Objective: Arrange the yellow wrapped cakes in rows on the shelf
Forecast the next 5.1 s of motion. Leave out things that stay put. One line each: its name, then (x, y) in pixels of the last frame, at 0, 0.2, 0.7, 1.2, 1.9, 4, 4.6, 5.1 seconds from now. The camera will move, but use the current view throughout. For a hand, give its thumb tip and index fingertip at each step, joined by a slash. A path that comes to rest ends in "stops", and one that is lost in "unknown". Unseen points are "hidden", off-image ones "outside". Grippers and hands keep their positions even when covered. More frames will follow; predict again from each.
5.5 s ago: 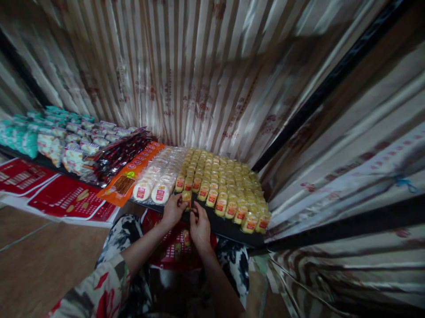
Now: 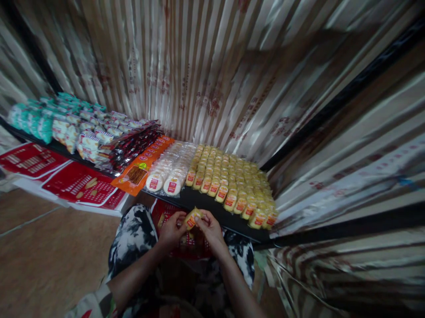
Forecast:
yellow wrapped cake: (191, 220) (192, 206) (196, 189) (192, 181) stops
left hand: (188, 225)/(187, 217) (190, 212)/(190, 204) (191, 193)/(191, 185) stops
right hand: (196, 217)/(197, 213) (196, 205)/(198, 199) (195, 193)/(197, 190) (194, 191)/(194, 189) (193, 194)/(190, 186) (185, 198)/(183, 193) unknown

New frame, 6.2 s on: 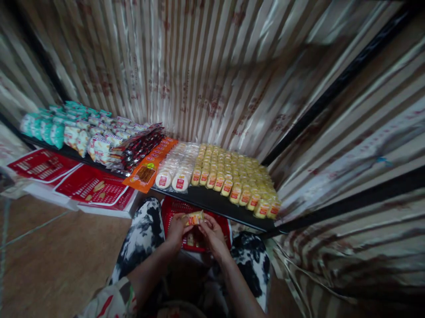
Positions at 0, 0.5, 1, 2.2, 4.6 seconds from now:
yellow wrapped cake: (194, 218) (207, 197) (206, 182) stops
left hand: (186, 216)/(184, 216) (203, 200)/(199, 202) (203, 194)/(206, 189) (203, 192)/(205, 186) (200, 219)/(194, 222)
right hand: (200, 220)/(201, 215) (209, 201)/(212, 195) (209, 186)/(211, 180) (207, 191)/(204, 181) (199, 221)/(195, 220)

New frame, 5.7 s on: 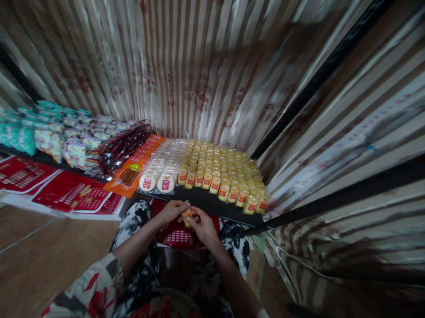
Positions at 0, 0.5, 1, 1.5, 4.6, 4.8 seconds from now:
yellow wrapped cake: (187, 216) (201, 187) (200, 183) stops
left hand: (191, 204)/(187, 215) (196, 199)/(199, 191) (196, 199)/(202, 192) (197, 195)/(201, 189) (188, 217)/(190, 218) (185, 218)/(186, 216)
right hand: (188, 218)/(187, 209) (202, 191)/(204, 189) (202, 191)/(202, 189) (201, 193)/(198, 185) (187, 214)/(188, 211) (190, 218)/(188, 214)

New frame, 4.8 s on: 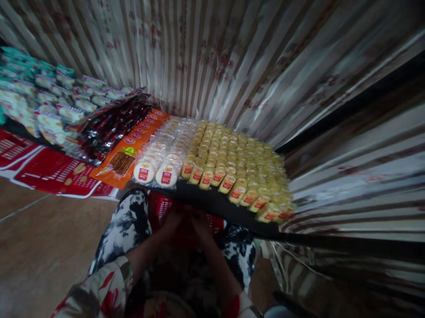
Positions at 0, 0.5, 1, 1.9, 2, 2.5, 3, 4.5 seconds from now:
yellow wrapped cake: hidden (193, 221) (216, 192) (219, 188) (220, 188) (219, 183) (219, 182) (216, 185)
left hand: (186, 213)/(188, 211) (190, 232)/(191, 219) (210, 197)/(211, 185) (212, 191)/(215, 186) stops
right hand: (192, 214)/(190, 209) (195, 241)/(194, 226) (220, 209)/(223, 193) (219, 205)/(222, 189) (219, 205)/(221, 189) (219, 204)/(219, 189) (218, 203)/(218, 188) unknown

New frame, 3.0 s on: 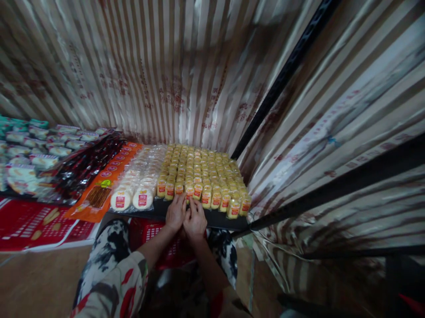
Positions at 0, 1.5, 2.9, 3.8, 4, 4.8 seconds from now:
yellow wrapped cake: hidden hidden hidden (173, 244) (171, 244) (176, 231)

